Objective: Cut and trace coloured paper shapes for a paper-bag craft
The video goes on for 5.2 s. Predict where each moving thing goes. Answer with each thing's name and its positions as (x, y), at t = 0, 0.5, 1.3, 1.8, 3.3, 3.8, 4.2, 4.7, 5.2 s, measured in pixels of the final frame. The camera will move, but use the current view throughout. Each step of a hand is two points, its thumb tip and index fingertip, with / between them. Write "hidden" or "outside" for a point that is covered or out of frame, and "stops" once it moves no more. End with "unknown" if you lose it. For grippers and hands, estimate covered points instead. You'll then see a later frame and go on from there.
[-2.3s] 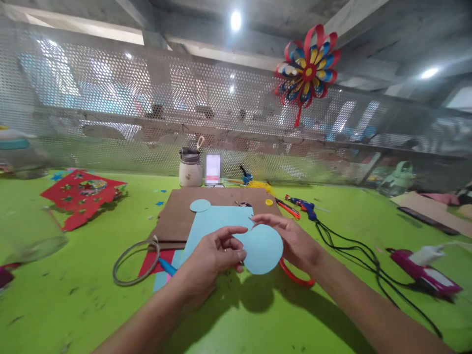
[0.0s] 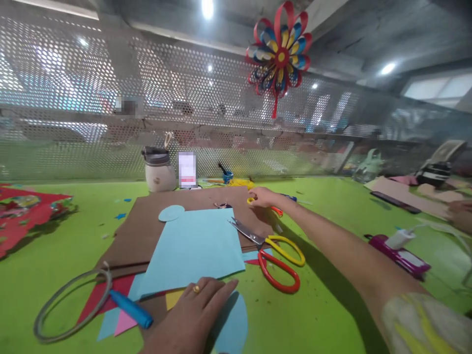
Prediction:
yellow bottle cap: (254, 203) (258, 204) (266, 290) (243, 316) (234, 320) stops
blue marker pen: (130, 308) (130, 308) (130, 308) (130, 308) (130, 308) (130, 308) (130, 308) (123, 319) (271, 255)
left hand: outside/(237, 287) (227, 350)/(234, 279) (211, 298)/(215, 298) (213, 314)/(219, 311) (209, 302)/(216, 301) (214, 323)/outside outside outside (211, 325)/(212, 336)

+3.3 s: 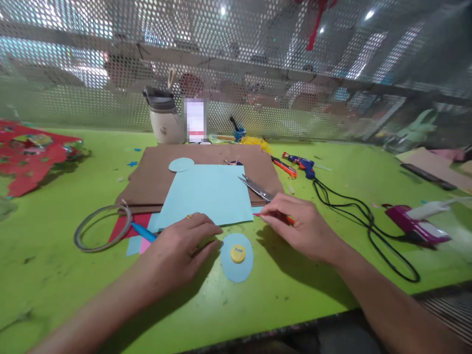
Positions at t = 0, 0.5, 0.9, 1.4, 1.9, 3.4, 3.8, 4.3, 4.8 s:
blue marker pen: (144, 232) (144, 232) (144, 232) (135, 246) (287, 205) (288, 227) (288, 229) (283, 233) (272, 240)
left hand: (216, 240)/(222, 240) (220, 256)/(201, 278) outside outside (217, 256)/(218, 264) (241, 260)/(244, 252) stops
right hand: (268, 218)/(262, 219) (273, 196)/(274, 203) (193, 235)/(191, 237) (155, 254)/(148, 245) (316, 217)/(287, 206) (285, 227)/(280, 230) (287, 229)/(280, 233) (282, 235)/(276, 238) (273, 247)/(264, 247)

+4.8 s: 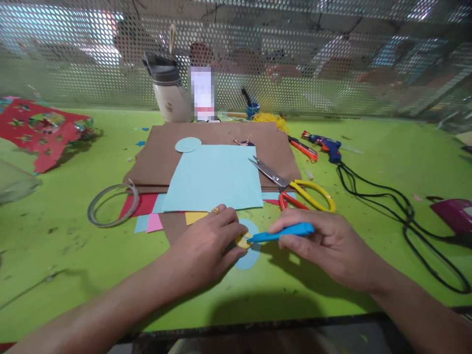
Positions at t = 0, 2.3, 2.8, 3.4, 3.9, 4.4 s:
blue marker pen: (281, 234) (269, 207) (248, 221) (248, 222) (249, 221) (273, 200)
right hand: (282, 240)/(271, 238) (270, 229)/(259, 218) (247, 243)/(241, 232) (249, 245)/(241, 233) (250, 248)/(240, 233) (287, 207)/(273, 204)

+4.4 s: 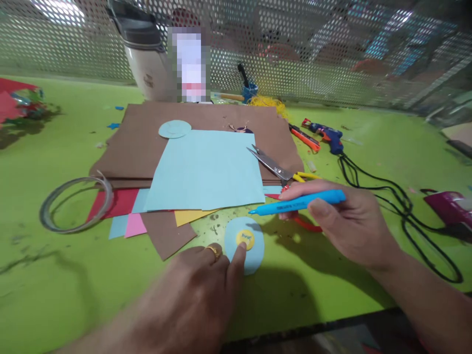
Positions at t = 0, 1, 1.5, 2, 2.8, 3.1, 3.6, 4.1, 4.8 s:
blue marker pen: (297, 204) (258, 225) (259, 225) (298, 199) (235, 222) (227, 225) (221, 222) (226, 216) (239, 206)
left hand: (222, 288)/(254, 246) (228, 284)/(264, 251) unknown
right hand: (306, 209)/(285, 204) (255, 251)/(244, 242) (255, 249)/(244, 243) (289, 220)/(274, 199) (220, 230)/(232, 234) (208, 236)/(230, 238) (203, 233)/(229, 235) (210, 222)/(231, 226) (226, 204)/(242, 215)

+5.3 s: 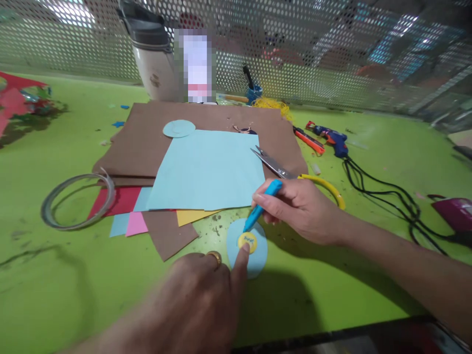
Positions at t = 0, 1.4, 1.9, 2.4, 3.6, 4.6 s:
blue marker pen: (263, 206) (294, 223) (302, 247) (304, 264) (278, 321) (245, 311)
right hand: (254, 201)/(260, 215) (289, 222)/(286, 233) (297, 248)/(291, 250) (297, 264)/(291, 263) (264, 330)/(254, 304) (238, 316)/(236, 286)

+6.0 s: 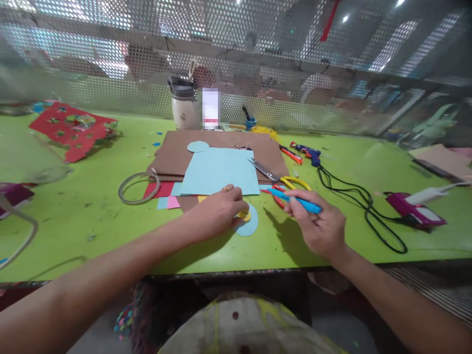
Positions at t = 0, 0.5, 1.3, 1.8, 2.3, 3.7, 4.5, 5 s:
yellow bottle cap: (245, 214) (198, 198) (212, 196) (174, 190) (198, 218) (191, 224) stops
blue marker pen: (295, 201) (282, 186) (294, 174) (278, 183) (268, 186) (273, 178) (285, 170) (290, 164)
left hand: (244, 218)/(244, 217) (203, 201)/(195, 198) (213, 199)/(214, 195) (180, 192)/(182, 189) (190, 221)/(205, 221) unknown
right hand: (292, 204)/(286, 196) (281, 196)/(270, 188) (286, 179)/(281, 172) (273, 191)/(267, 184) (266, 196)/(259, 187) (274, 192)/(265, 186) (282, 189)/(276, 176) (285, 186)/(280, 172)

